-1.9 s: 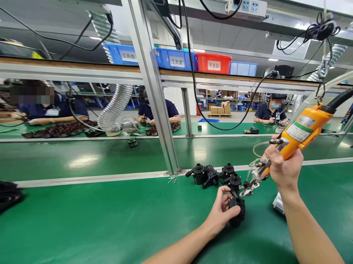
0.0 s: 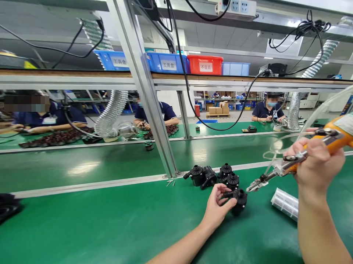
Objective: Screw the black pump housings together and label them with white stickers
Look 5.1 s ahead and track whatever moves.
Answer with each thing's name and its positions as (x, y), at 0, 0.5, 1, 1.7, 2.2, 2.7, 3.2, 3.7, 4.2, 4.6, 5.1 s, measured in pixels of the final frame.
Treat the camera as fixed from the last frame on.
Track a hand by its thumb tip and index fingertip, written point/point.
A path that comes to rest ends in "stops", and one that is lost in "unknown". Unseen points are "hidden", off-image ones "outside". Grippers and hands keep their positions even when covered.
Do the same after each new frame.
orange electric screwdriver: (331, 139) (294, 131) (272, 134) (283, 134) (266, 135) (259, 136) stops
black pump housing: (238, 201) (235, 202) (235, 202) (234, 207) (228, 194) stops
curled sheet of white stickers: (286, 204) (286, 204) (286, 204) (286, 204) (286, 204) (296, 207) (293, 210) (291, 209) (291, 210) (289, 209) (293, 219)
small white sticker: hidden hidden hidden hidden hidden hidden hidden hidden hidden (300, 196) (319, 184)
left hand: (236, 199)/(227, 191) (242, 206)/(235, 190) (244, 206)/(237, 193) (239, 223)/(234, 197) (236, 214)/(236, 199) (282, 204)/(274, 189) (285, 218)/(285, 195) (285, 211)/(285, 215) (286, 210)/(284, 214) (283, 203)/(282, 210) (286, 214)/(284, 220)
right hand: (301, 142)/(307, 140) (263, 142)/(274, 146) (246, 149)/(258, 147) (254, 143)/(266, 141) (268, 153)/(271, 145) (295, 220)/(295, 210) (297, 219)/(293, 211) (297, 217)/(294, 221) (302, 222)/(299, 218) (299, 217)/(304, 202) (300, 208)/(317, 189)

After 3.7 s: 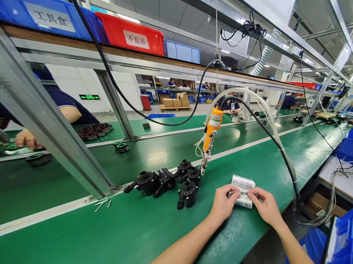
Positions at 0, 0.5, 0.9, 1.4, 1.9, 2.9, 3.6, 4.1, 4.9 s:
black pump housing: (188, 194) (188, 194) (188, 194) (188, 194) (188, 194) (189, 226) (187, 239) outside outside
black pump housing: (194, 177) (194, 177) (194, 177) (194, 177) (194, 177) (194, 177) (194, 177) (193, 183) (204, 200)
curled sheet of white stickers: (243, 191) (242, 192) (241, 192) (244, 200) (240, 205) (241, 198) stops
small white sticker: hidden hidden (250, 177) (261, 164) (262, 167) (198, 184) (195, 196) (192, 207) (234, 171)
left hand: (240, 193)/(241, 197) (241, 192)/(240, 196) (238, 188)/(239, 193) (241, 196)/(240, 200) (230, 195)/(229, 193) (193, 203)/(195, 205) (196, 215)/(198, 211) (195, 178)/(199, 173) (213, 208)/(209, 193)
right hand: (249, 194)/(248, 198) (252, 197)/(250, 194) (250, 194)/(253, 181) (250, 187)/(261, 168) (248, 193)/(261, 172) (198, 223)/(202, 190) (191, 238)/(206, 190) outside/(207, 206) (235, 184)/(237, 176)

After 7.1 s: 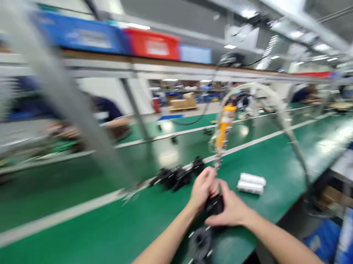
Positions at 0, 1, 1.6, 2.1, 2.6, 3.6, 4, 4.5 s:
black pump housing: (215, 207) hidden (216, 228) stops
black pump housing: (197, 166) hidden (219, 195) (219, 196) (219, 197) (219, 198) (219, 199) (215, 183)
small white sticker: hidden hidden (226, 193) (221, 200) (220, 202) (222, 203) (222, 205) hidden

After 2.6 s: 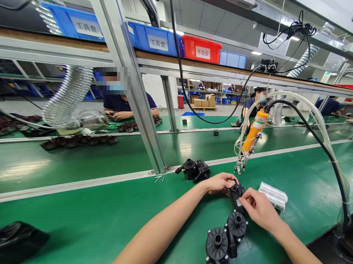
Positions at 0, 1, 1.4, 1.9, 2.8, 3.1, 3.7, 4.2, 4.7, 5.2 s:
black pump housing: (237, 197) (237, 198) (238, 199) (236, 182) stops
black pump housing: (202, 171) (202, 171) (202, 171) (202, 171) (202, 171) (202, 171) (202, 171) (204, 173) (208, 170) (219, 182)
curled sheet of white stickers: (274, 197) (274, 197) (274, 197) (271, 194) (276, 195) (279, 196) (284, 201) (276, 216) stops
small white sticker: hidden hidden hidden hidden hidden hidden hidden hidden (231, 171) (223, 183)
small white sticker: hidden hidden hidden hidden hidden hidden (292, 179) (266, 168) (240, 157) (231, 162)
left hand: (238, 186)/(238, 187) (239, 187)/(239, 189) (240, 188)/(241, 190) (238, 180)/(244, 177) (276, 206)/(276, 196) (275, 196)/(276, 197) (280, 192)/(281, 196) (211, 172)/(221, 169) (214, 168)/(216, 168) (220, 164)/(219, 167)
right hand: (240, 199)/(244, 204) (240, 198)/(245, 205) (242, 202)/(246, 189) (279, 199)/(278, 194) (281, 204)/(279, 199) (286, 202)/(283, 205) (288, 198)/(294, 184) (269, 195)/(281, 183) (236, 170)/(242, 160) (227, 177)/(233, 164)

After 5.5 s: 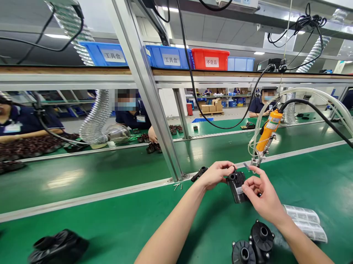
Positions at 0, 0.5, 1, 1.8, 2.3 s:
black pump housing: (201, 173) (201, 173) (201, 173) (216, 184) (230, 195)
small white sticker: (247, 166) hidden hidden hidden (234, 199)
left hand: (238, 168)/(236, 172) (239, 170)/(238, 173) (232, 177)/(233, 173) (221, 178)/(216, 175) (237, 177)/(226, 180)
right hand: (244, 185)/(248, 168) (245, 190)/(251, 166) (244, 190)/(248, 164) (241, 187)/(239, 189) (236, 192)/(239, 201)

